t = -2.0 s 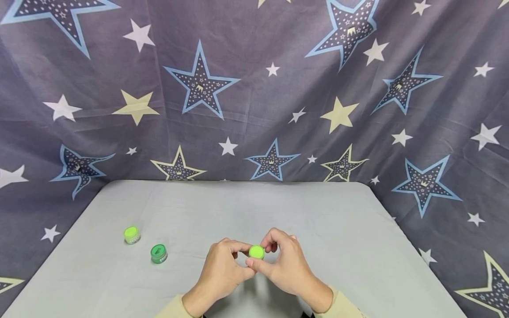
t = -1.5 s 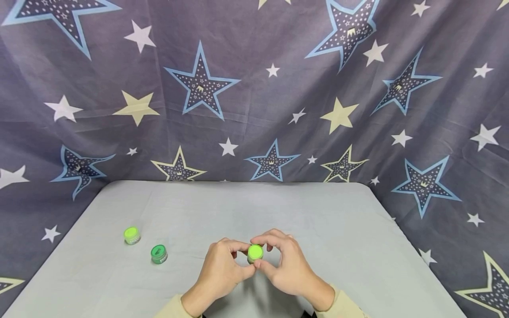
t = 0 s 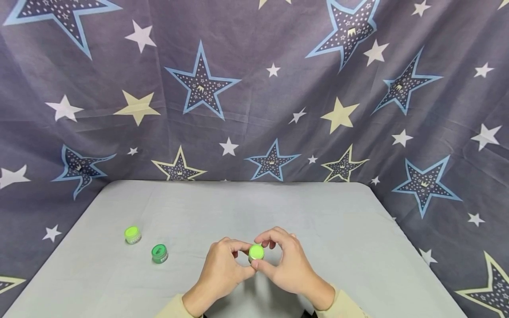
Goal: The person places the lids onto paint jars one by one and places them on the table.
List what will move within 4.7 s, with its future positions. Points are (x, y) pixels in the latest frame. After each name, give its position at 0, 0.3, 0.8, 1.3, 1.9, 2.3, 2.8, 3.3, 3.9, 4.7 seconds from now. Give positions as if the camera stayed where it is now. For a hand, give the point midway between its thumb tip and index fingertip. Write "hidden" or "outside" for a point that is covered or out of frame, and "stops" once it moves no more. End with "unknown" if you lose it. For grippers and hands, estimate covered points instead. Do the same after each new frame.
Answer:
small paint jar with lime green lid: (256, 254) (256, 254) (257, 253) (258, 253) (256, 255) (257, 255) (257, 254) (255, 253) (244, 248) (232, 246)
left hand: (252, 258) (253, 258) (252, 258) (252, 258) (252, 259) (253, 259) (252, 259) (251, 257) (241, 250) (227, 250)
right hand: (247, 252) (246, 253) (248, 253) (250, 254) (246, 254) (246, 254) (247, 255) (246, 253) (250, 243) (258, 243)

